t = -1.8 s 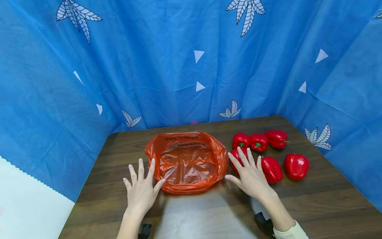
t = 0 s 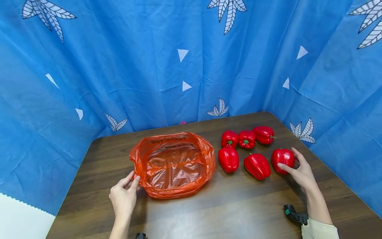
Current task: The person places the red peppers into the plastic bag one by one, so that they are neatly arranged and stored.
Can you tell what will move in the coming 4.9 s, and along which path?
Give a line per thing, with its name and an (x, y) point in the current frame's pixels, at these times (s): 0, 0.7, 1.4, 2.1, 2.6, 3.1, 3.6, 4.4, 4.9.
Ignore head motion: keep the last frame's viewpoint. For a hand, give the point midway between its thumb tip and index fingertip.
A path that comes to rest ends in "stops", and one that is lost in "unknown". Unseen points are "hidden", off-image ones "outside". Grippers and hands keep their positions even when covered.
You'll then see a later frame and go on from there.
red bell pepper: (283, 161) (283, 161) (284, 160) (284, 151) (266, 139) (215, 132) (169, 142) (155, 155) (153, 159)
right hand: (289, 157) (289, 158) (292, 157) (292, 149) (271, 135) (219, 128) (169, 139) (154, 153) (153, 157)

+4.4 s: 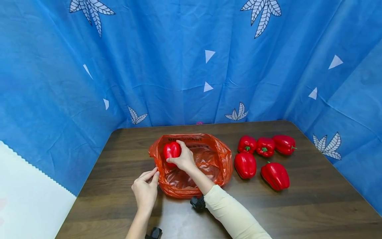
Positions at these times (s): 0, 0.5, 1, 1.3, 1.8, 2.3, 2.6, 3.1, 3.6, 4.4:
right hand: (171, 150) (170, 154) (175, 155) (188, 160) (237, 154) (284, 151) (292, 156) (284, 166) (282, 171) (280, 172)

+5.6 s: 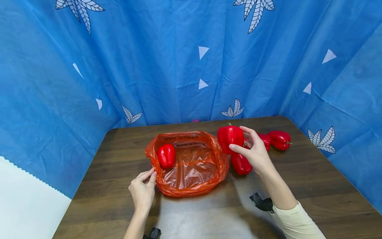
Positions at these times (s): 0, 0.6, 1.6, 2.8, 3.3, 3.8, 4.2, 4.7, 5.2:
red bell pepper: (230, 139) (187, 144) (183, 151) stops
right hand: (237, 136) (189, 141) (184, 149) (202, 148) (241, 145) (253, 150) (247, 156) (245, 159) (245, 159)

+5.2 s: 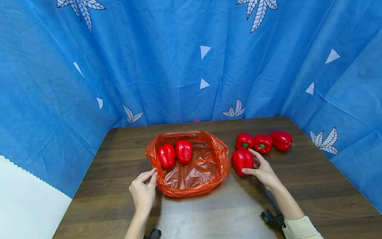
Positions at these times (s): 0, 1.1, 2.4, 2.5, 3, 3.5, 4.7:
red bell pepper: (243, 162) (210, 144) (201, 147) stops
right hand: (247, 160) (214, 141) (204, 146) (204, 146) (203, 148) (209, 153) (292, 124)

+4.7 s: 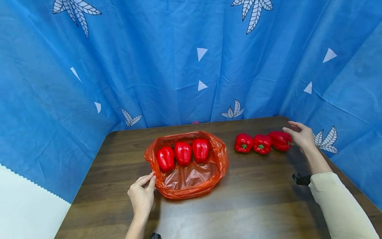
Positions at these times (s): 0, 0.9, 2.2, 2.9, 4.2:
red bell pepper: (281, 141) (280, 141) (273, 131) (200, 152) (174, 178)
right hand: (290, 124) (286, 135) (281, 128) (203, 150) (174, 179)

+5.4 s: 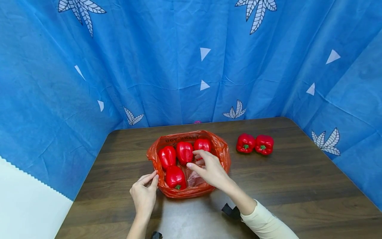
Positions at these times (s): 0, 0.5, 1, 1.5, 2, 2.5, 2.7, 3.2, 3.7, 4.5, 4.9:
red bell pepper: (264, 145) (264, 145) (264, 145) (264, 145) (265, 144) (265, 145) (267, 142) (262, 135) (239, 136) (206, 152) (199, 163)
right hand: (190, 160) (239, 134) (270, 132) (271, 137) (270, 138) (271, 137) (272, 135) (268, 129) (244, 132) (208, 150) (198, 158)

